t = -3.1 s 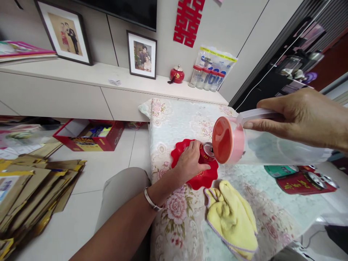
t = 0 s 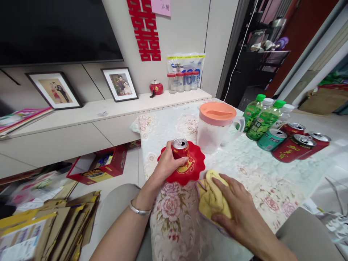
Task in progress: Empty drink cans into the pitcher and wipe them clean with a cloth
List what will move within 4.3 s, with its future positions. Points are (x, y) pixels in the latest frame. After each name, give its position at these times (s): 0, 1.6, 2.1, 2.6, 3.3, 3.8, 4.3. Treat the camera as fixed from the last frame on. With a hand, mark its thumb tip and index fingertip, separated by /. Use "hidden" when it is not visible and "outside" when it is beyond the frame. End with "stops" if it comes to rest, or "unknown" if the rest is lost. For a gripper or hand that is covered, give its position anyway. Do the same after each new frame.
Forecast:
red drink can: (180, 151) hidden (219, 179) (218, 176) (216, 172) (225, 181) (219, 180)
yellow cloth with purple trim: (214, 197) (242, 178) (246, 180) (245, 175) (243, 182) (247, 181) (240, 182)
right hand: (215, 209)/(213, 180) (236, 165)/(226, 161) (243, 177)/(239, 162) (242, 167)/(231, 164) (237, 181)/(236, 164) (239, 173)/(233, 160) (233, 173)/(226, 162)

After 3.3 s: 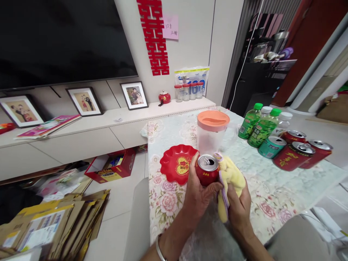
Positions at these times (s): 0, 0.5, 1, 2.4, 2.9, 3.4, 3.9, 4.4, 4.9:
red drink can: (207, 171) (214, 180) (209, 178) (187, 159) (182, 155) (186, 160) (183, 155) (184, 155) (187, 160)
yellow cloth with purple trim: (229, 181) (232, 180) (226, 181) (204, 155) (200, 164) (203, 158) (200, 163) (202, 162) (202, 160)
left hand: (222, 183)/(198, 155) (222, 190)/(209, 164) (220, 187)/(204, 163) (197, 162)/(185, 146) (192, 158)/(180, 146) (198, 163)/(183, 146) (193, 160)/(183, 146) (196, 161)/(184, 147) (204, 168)/(186, 148)
right hand: (227, 181)/(230, 167) (229, 175)/(227, 164) (223, 174)/(221, 165) (203, 153)/(206, 137) (195, 156)/(194, 147) (201, 158)/(208, 140) (197, 160)/(198, 145) (201, 159)/(203, 143) (200, 158)/(204, 143)

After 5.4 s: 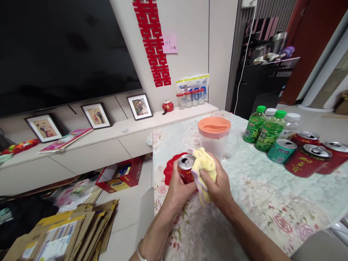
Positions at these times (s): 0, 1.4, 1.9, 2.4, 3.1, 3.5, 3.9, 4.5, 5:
red drink can: (186, 169) (187, 171) (191, 175) (185, 166) (192, 174) (185, 165) (189, 171) stops
yellow cloth with purple trim: (203, 170) (205, 171) (209, 172) (204, 173) (210, 173) (205, 174) (208, 170) (205, 177) (207, 171)
left hand: (207, 179)/(188, 157) (208, 183)/(189, 160) (208, 185)/(191, 163) (204, 177)/(185, 157) (206, 187)/(190, 161) (200, 174)/(183, 158) (207, 184)/(189, 159) (199, 181)/(184, 157) (204, 181)/(187, 159)
right hand: (200, 169)/(204, 152) (201, 170)/(205, 151) (203, 162)/(199, 156) (201, 168)/(203, 152) (203, 162)/(200, 155) (201, 168)/(199, 156) (205, 168)/(208, 150) (202, 170)/(199, 157) (204, 167)/(205, 152)

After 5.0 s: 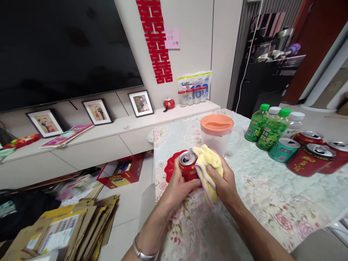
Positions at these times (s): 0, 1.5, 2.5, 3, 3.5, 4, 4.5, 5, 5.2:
red drink can: (189, 167) (189, 166) (186, 163) (188, 164) (193, 167) (192, 170) (193, 169) (196, 176) (198, 179)
yellow cloth with purple trim: (208, 168) (209, 170) (207, 174) (208, 170) (211, 171) (210, 172) (211, 173) (213, 169) (215, 170)
left hand: (206, 178)/(189, 156) (202, 177)/(187, 155) (198, 172)/(183, 153) (198, 175)/(186, 153) (197, 175)/(188, 154) (202, 176)/(191, 157) (199, 173)/(187, 156) (200, 180)/(191, 160) (201, 188)/(194, 164)
right hand: (206, 164)/(207, 149) (204, 164)/(206, 150) (202, 163)/(199, 155) (205, 167)/(208, 150) (207, 160)/(203, 153) (206, 163)/(203, 153) (205, 161)/(201, 153) (210, 162)/(209, 150) (209, 160)/(204, 154)

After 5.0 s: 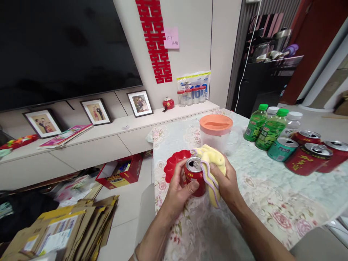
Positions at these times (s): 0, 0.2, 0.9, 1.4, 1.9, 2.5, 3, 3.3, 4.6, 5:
red drink can: (195, 175) (198, 179) (192, 170) (191, 174) (187, 167) (192, 174) (188, 169) (193, 176) (191, 173) (186, 168)
yellow cloth with purple trim: (213, 168) (214, 170) (209, 170) (209, 174) (207, 173) (211, 172) (206, 170) (211, 173) (210, 171) (206, 175)
left hand: (199, 180)/(191, 160) (200, 188)/(193, 164) (187, 169)/(183, 154) (197, 178)/(186, 157) (194, 171)/(184, 153) (193, 177)/(187, 160) (195, 172)/(187, 156) (197, 184)/(191, 161) (198, 176)/(189, 157) (191, 170)/(182, 156)
right hand: (209, 162)/(209, 150) (208, 159)/(203, 153) (205, 162)/(205, 151) (202, 163)/(198, 155) (203, 166)/(203, 152) (204, 162)/(201, 153) (202, 170)/(207, 150) (205, 163)/(202, 153) (208, 166)/(211, 148) (201, 163)/(199, 154)

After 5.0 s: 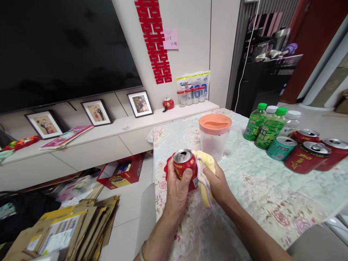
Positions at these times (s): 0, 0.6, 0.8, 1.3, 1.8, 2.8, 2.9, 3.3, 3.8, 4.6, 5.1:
red drink can: (185, 167) (187, 168) (193, 175) (184, 167) (193, 171) (186, 167) (190, 170) (193, 173) (185, 165) (187, 168) (193, 177)
yellow cloth with purple trim: (205, 174) (206, 170) (211, 172) (203, 171) (211, 169) (205, 172) (208, 171) (210, 170) (202, 174) (205, 173) (211, 173)
left hand: (190, 169)/(182, 156) (195, 170)/(184, 155) (202, 182)/(194, 158) (194, 166)/(185, 153) (191, 171)/(187, 153) (188, 166)/(182, 154) (182, 165)/(184, 155) (190, 171)/(189, 157) (186, 166)/(181, 157) (196, 171)/(185, 158) (202, 184)/(189, 161)
right hand: (201, 162)/(198, 153) (203, 166)/(206, 150) (206, 160)/(203, 152) (200, 168)/(204, 151) (207, 161)/(208, 148) (202, 168)/(208, 151) (205, 164)/(209, 149) (207, 164)/(208, 149) (199, 173)/(207, 155) (201, 169)/(207, 155) (206, 162)/(205, 153)

